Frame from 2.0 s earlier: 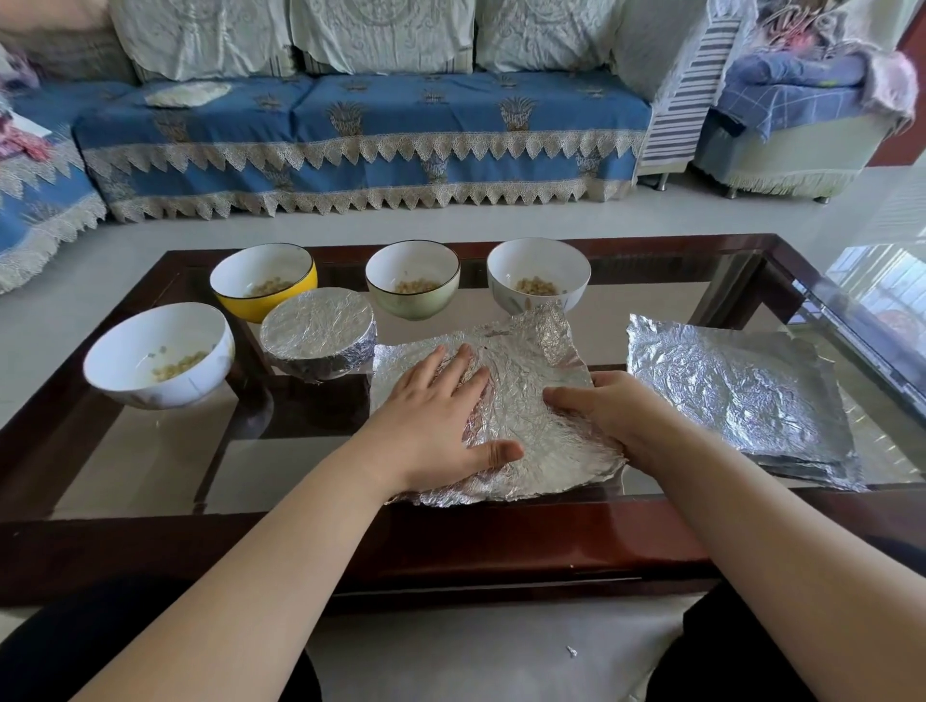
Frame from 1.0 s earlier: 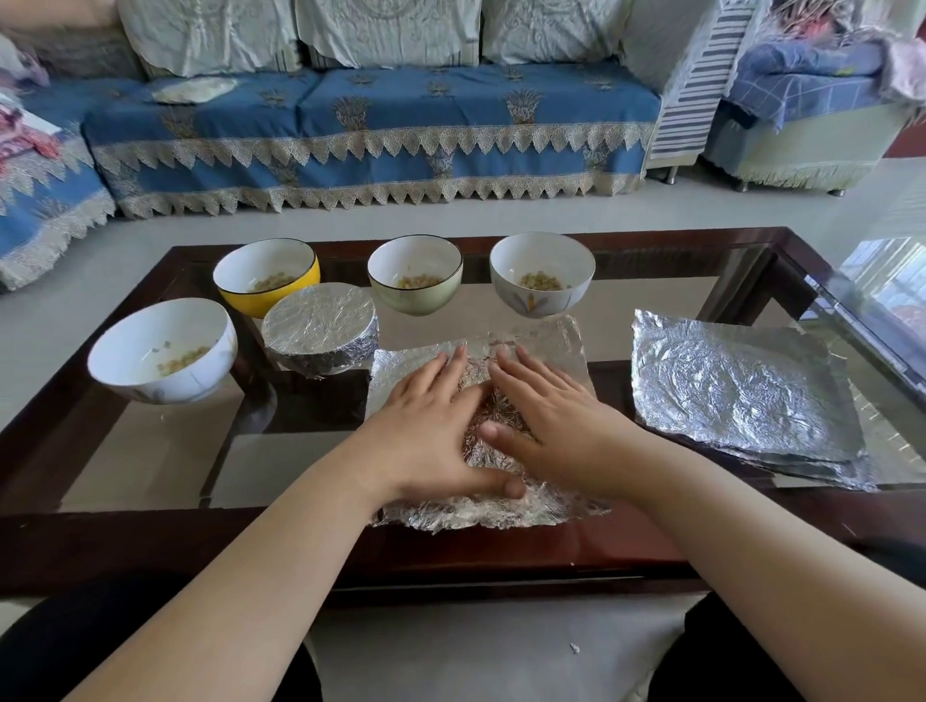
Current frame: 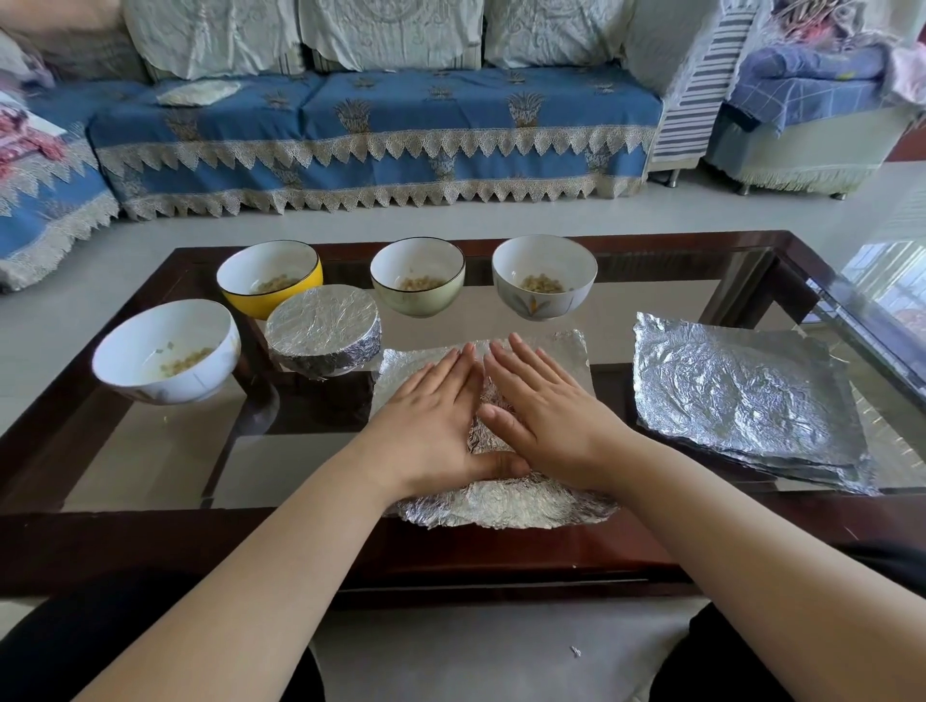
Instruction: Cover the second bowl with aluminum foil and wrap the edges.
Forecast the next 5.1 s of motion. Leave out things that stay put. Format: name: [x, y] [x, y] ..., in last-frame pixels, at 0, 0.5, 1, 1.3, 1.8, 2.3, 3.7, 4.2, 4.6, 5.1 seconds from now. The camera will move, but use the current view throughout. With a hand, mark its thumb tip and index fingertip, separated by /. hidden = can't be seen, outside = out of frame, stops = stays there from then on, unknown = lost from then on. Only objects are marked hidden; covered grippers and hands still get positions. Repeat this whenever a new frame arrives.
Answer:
aluminum foil sheet covering a bowl: [491, 428] [489, 434] [484, 425] [485, 424] [484, 425] [481, 429] [486, 443] [476, 441] stops
left hand: [526, 462]/[485, 350] [502, 496]/[474, 364] [494, 490]/[434, 341] [495, 470]/[421, 343] [477, 399]/[472, 341] [496, 375]/[507, 350] [536, 469]/[511, 365] [538, 467]/[530, 375] stops
right hand: [483, 404]/[484, 343] [493, 455]/[503, 340] [499, 496]/[522, 351] [486, 477]/[525, 364] [492, 486]/[527, 358] [489, 488]/[520, 357] [517, 424]/[512, 364] [533, 392]/[522, 379] [531, 381]/[529, 400] [538, 386]/[533, 408]

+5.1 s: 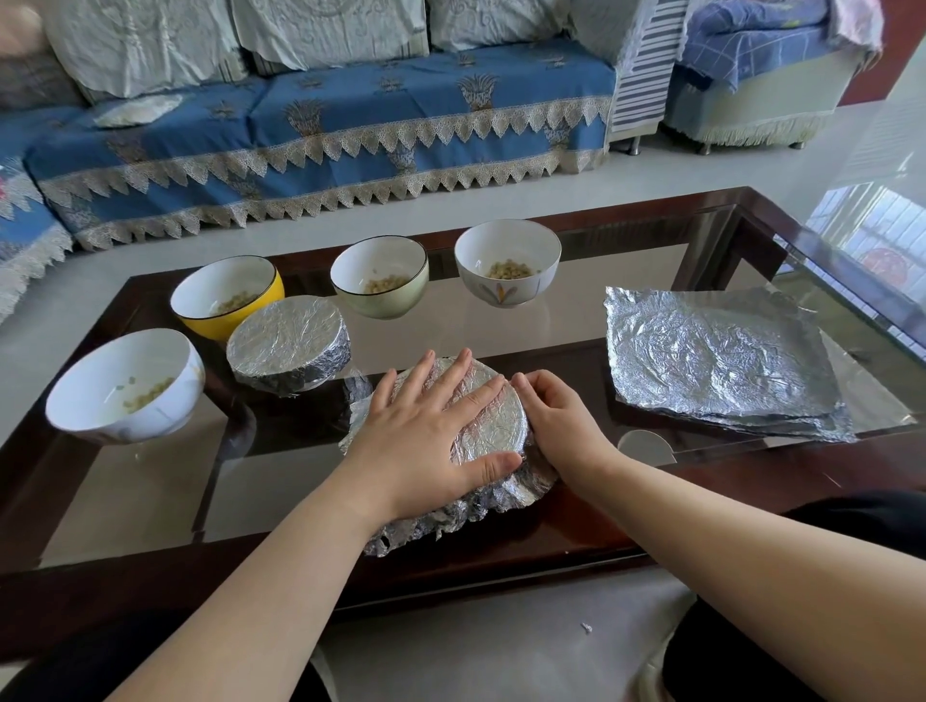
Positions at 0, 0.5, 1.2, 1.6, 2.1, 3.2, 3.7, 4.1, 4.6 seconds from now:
aluminum foil sheet covering a bowl: [450, 439] [451, 440] [452, 440] [453, 439] [443, 443] [439, 441] [436, 442] [433, 448] [433, 450]
left hand: [513, 456]/[502, 366] [514, 458]/[503, 368] [514, 456]/[503, 368] [514, 457]/[508, 371] [524, 431]/[482, 357] [512, 422]/[480, 358] [503, 411]/[470, 353] [481, 412]/[459, 350] [508, 458]/[480, 358]
right hand: [510, 375]/[508, 398] [505, 374]/[508, 400] [499, 385]/[484, 382] [503, 389]/[494, 398] [519, 376]/[497, 387] [508, 388]/[495, 391] [521, 387]/[496, 389] [495, 380]/[487, 377] [512, 396]/[499, 408]

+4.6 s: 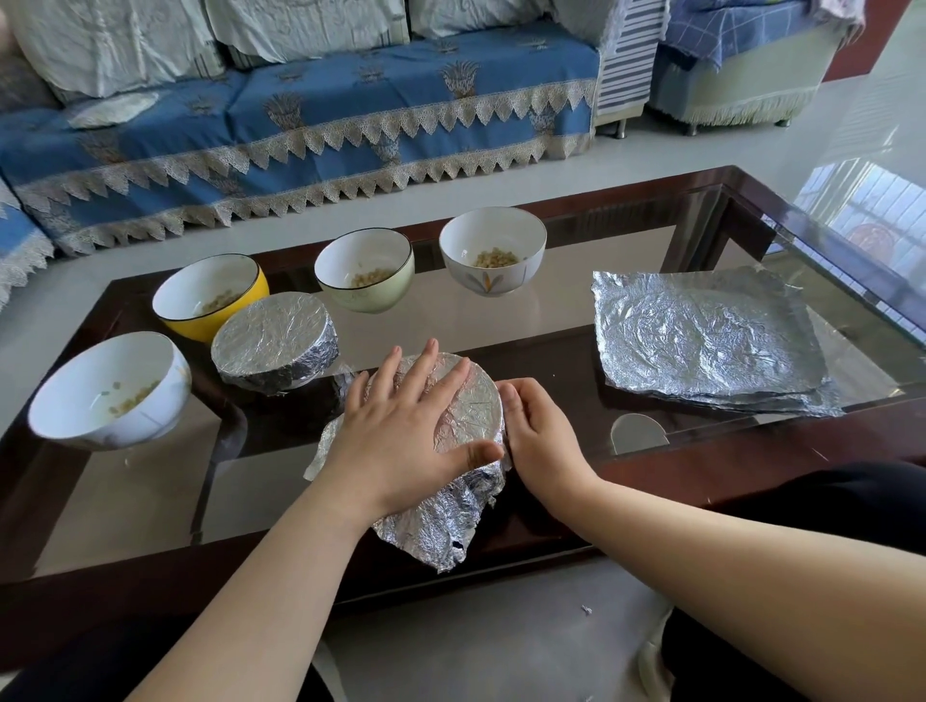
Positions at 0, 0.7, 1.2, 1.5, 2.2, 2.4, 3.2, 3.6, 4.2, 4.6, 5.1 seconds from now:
left hand: [497, 446]/[468, 348] [498, 444]/[469, 349] [498, 434]/[464, 346] [498, 433]/[464, 346] [498, 429]/[464, 344] [497, 427]/[465, 345] [496, 426]/[464, 345] [497, 425]/[467, 346] [496, 423]/[466, 345] [493, 422]/[461, 346] [489, 434]/[457, 351]
right hand: [501, 384]/[489, 397] [491, 379]/[484, 385] [505, 365]/[514, 389] [492, 396]/[497, 390] [525, 408]/[490, 399] [514, 369]/[493, 357] [480, 383]/[470, 392] [484, 394]/[476, 395] [499, 364]/[499, 422] [485, 370]/[479, 380] [477, 365]/[479, 372]

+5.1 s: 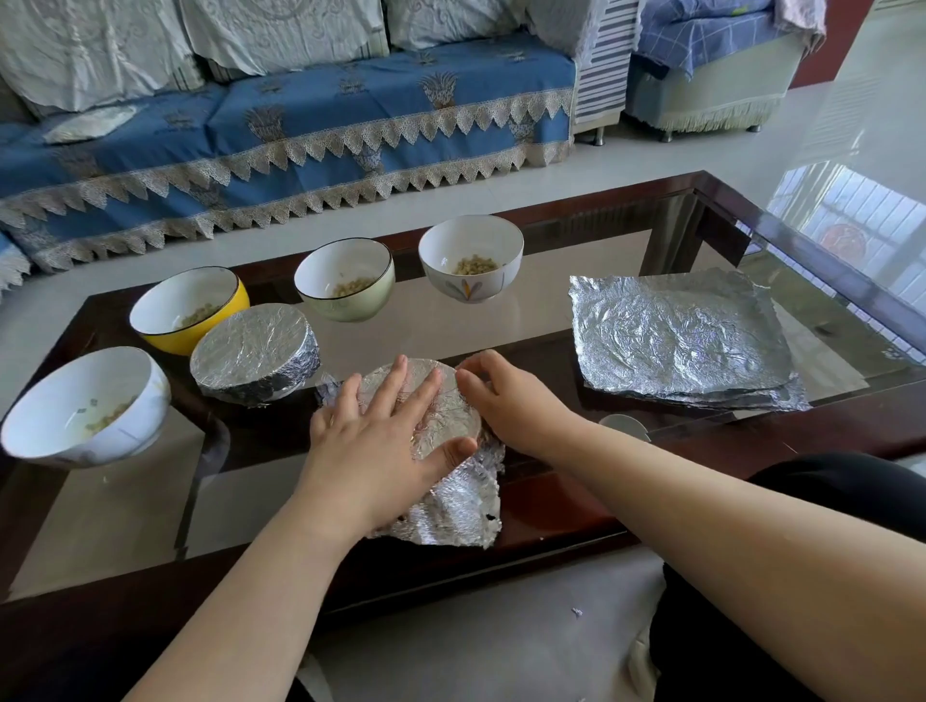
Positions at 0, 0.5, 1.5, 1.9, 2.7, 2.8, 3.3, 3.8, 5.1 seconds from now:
left hand: [466, 439]/[436, 358] [484, 464]/[440, 365] [481, 461]/[436, 364] [484, 455]/[435, 363] [468, 421]/[409, 352] [474, 426]/[410, 351] [480, 448]/[418, 353] [480, 450]/[419, 353] [489, 463]/[440, 359]
right hand: [455, 372]/[458, 378] [466, 355]/[452, 375] [462, 413]/[461, 394] [488, 389]/[475, 378] [464, 366]/[467, 375] [465, 362]/[467, 383] [469, 369]/[475, 392] [464, 397]/[466, 379] [479, 365]/[452, 376]

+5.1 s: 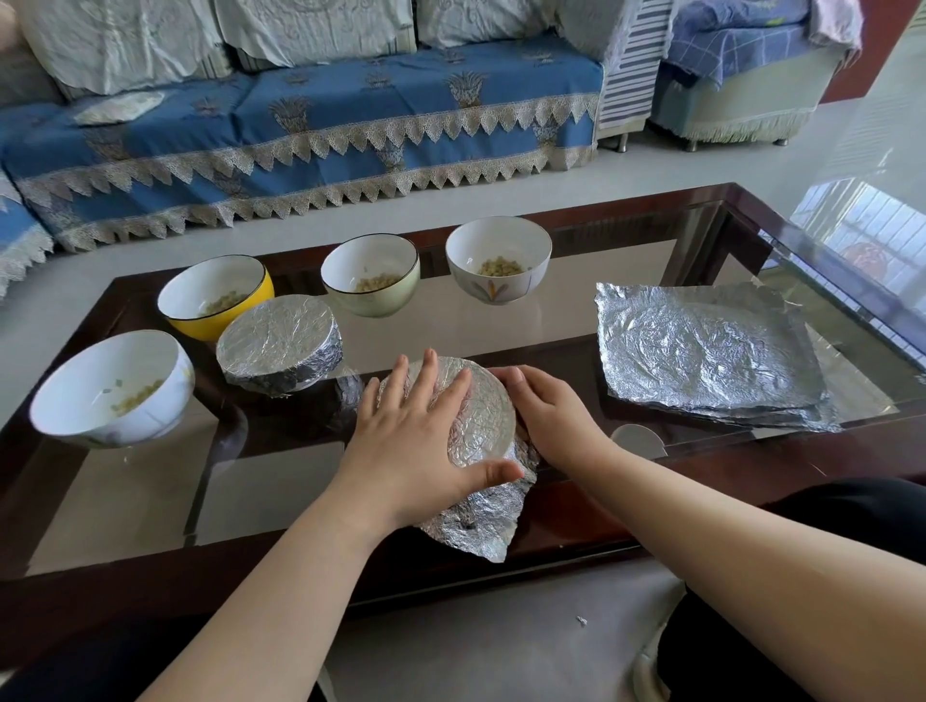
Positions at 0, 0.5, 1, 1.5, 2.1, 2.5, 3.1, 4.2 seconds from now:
left hand: [517, 467]/[467, 359] [515, 461]/[467, 359] [514, 460]/[466, 359] [515, 460]/[467, 359] [514, 457]/[466, 359] [515, 444]/[449, 356] stops
right hand: [505, 368]/[479, 377] [503, 377]/[491, 387] [490, 379]/[483, 381] [488, 383]/[479, 378] [506, 361]/[501, 396] [508, 363]/[480, 380] [499, 380]/[469, 391] [493, 433]/[475, 405]

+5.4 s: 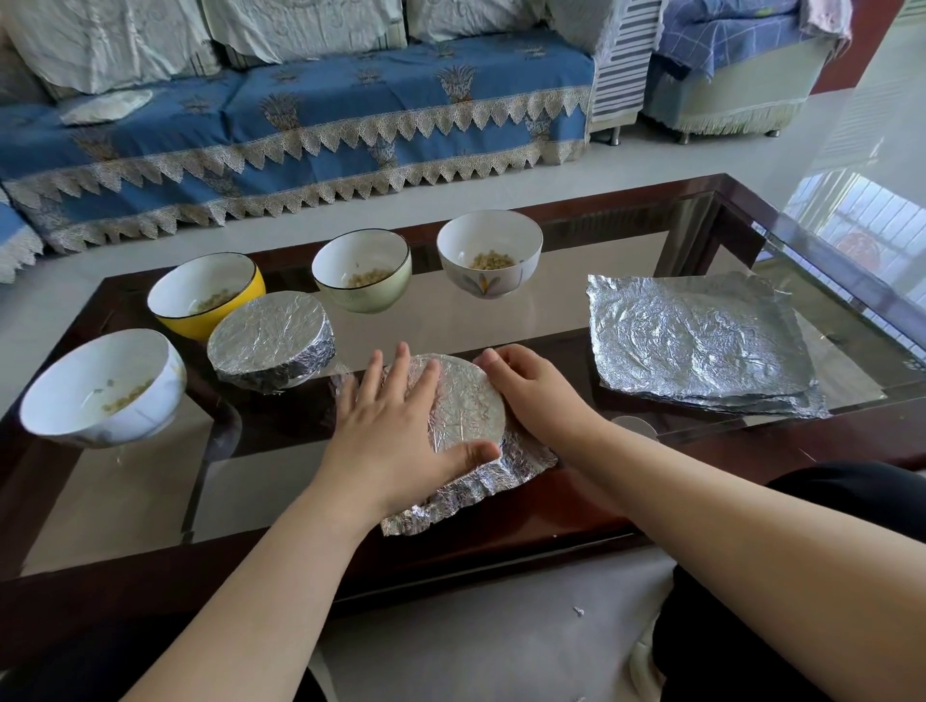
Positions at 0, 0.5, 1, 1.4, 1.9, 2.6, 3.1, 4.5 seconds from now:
aluminum foil sheet covering a bowl: [435, 431] [431, 432] [434, 433] [434, 433] [417, 428] stops
left hand: [497, 444]/[436, 350] [500, 454]/[434, 351] [501, 453]/[435, 351] [501, 454]/[435, 352] [495, 409]/[412, 350] [498, 443]/[432, 350] [497, 439]/[432, 349] [496, 432]/[426, 352]
right hand: [479, 350]/[474, 373] [502, 372]/[488, 400] [480, 384]/[479, 390] [489, 382]/[488, 380] [482, 366]/[468, 367] [494, 384]/[478, 382] [485, 377]/[479, 392] [469, 354]/[502, 397]

